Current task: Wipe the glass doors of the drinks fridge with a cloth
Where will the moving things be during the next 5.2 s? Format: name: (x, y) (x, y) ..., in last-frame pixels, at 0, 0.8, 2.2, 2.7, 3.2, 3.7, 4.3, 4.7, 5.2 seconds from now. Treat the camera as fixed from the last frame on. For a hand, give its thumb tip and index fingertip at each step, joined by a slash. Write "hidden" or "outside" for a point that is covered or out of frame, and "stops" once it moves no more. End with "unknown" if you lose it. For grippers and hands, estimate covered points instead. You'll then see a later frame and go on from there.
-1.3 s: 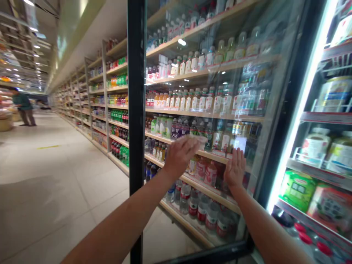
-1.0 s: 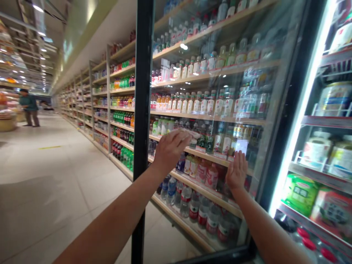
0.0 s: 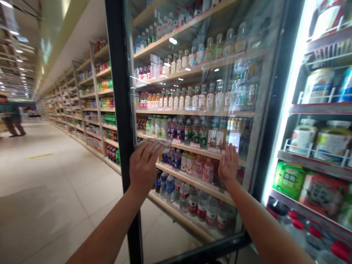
light-colored cleaning cloth: (158, 144) (161, 132) (174, 142) (162, 166) (187, 133) (182, 116) (165, 96) (168, 103) (184, 111)
left hand: (157, 158)/(165, 150) (157, 145)/(167, 135) (168, 154)/(175, 143) (159, 173)/(163, 160) (162, 152)/(162, 140) (170, 153)/(166, 137) stops
right hand: (223, 158)/(227, 145) (223, 157)/(227, 145) (210, 156)/(212, 141) (171, 170)/(160, 161) (187, 147)/(180, 139) (180, 126)/(173, 113) (170, 111)/(155, 96) (169, 117)/(156, 105) (183, 116)/(171, 102)

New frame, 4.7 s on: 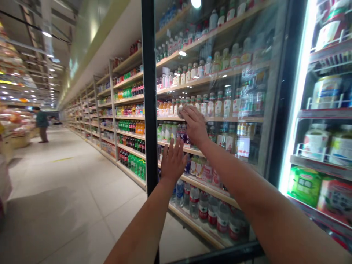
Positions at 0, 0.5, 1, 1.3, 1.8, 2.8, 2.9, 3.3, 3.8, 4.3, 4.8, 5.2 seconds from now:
light-colored cleaning cloth: (185, 111) (199, 117) (206, 120) (220, 122) (242, 119) (254, 120) (256, 118) (243, 113) (227, 117) (214, 121) (202, 117) (184, 117)
right hand: (187, 123)/(176, 113) (198, 122)/(189, 111) (209, 125)/(199, 116) (220, 126)/(212, 117) (240, 125)/(235, 116) (251, 123)/(251, 113) (250, 121)/(249, 112) (238, 117)/(236, 108) (225, 122)/(222, 112) (212, 125)/(206, 116) (201, 124)/(193, 114) (184, 123)/(174, 114)

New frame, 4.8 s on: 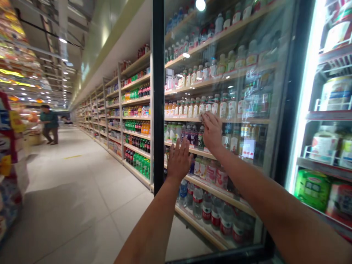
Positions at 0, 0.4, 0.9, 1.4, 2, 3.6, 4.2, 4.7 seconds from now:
light-colored cleaning cloth: (207, 118) (190, 117) (172, 116) (187, 116) (204, 117) (241, 129) (271, 129) (239, 99)
right hand: (206, 125)/(198, 115) (189, 123)/(180, 115) (174, 123)/(165, 117) (186, 122)/(178, 116) (205, 123)/(195, 116) (243, 134)/(236, 126) (267, 127)/(265, 122) (235, 106)/(233, 94)

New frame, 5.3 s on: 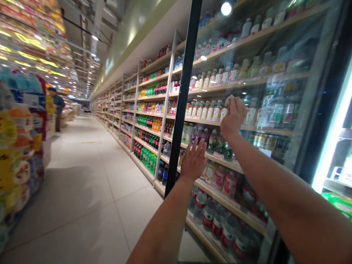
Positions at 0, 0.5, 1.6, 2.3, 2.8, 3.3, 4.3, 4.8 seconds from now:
light-colored cleaning cloth: (233, 103) (203, 117) (192, 118) (197, 117) (205, 116) (225, 113) (282, 124) (295, 123)
right hand: (230, 112)/(228, 97) (203, 124)/(194, 115) (193, 124)/(185, 117) (197, 123)/(189, 116) (207, 123)/(198, 116) (226, 121)/(218, 109) (277, 130)/(274, 119) (291, 127)/(288, 119)

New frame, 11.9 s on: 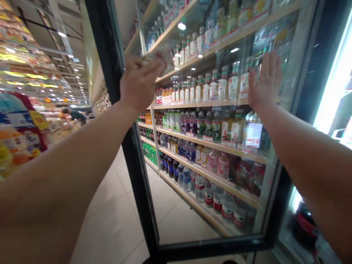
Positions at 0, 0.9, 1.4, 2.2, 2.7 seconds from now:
light-colored cleaning cloth: hidden (164, 61) (184, 110) (189, 99) (196, 78)
right hand: (251, 74)/(267, 54) (254, 75)/(265, 57) (191, 115)/(179, 95) (188, 108)/(175, 104) (187, 90)/(179, 84)

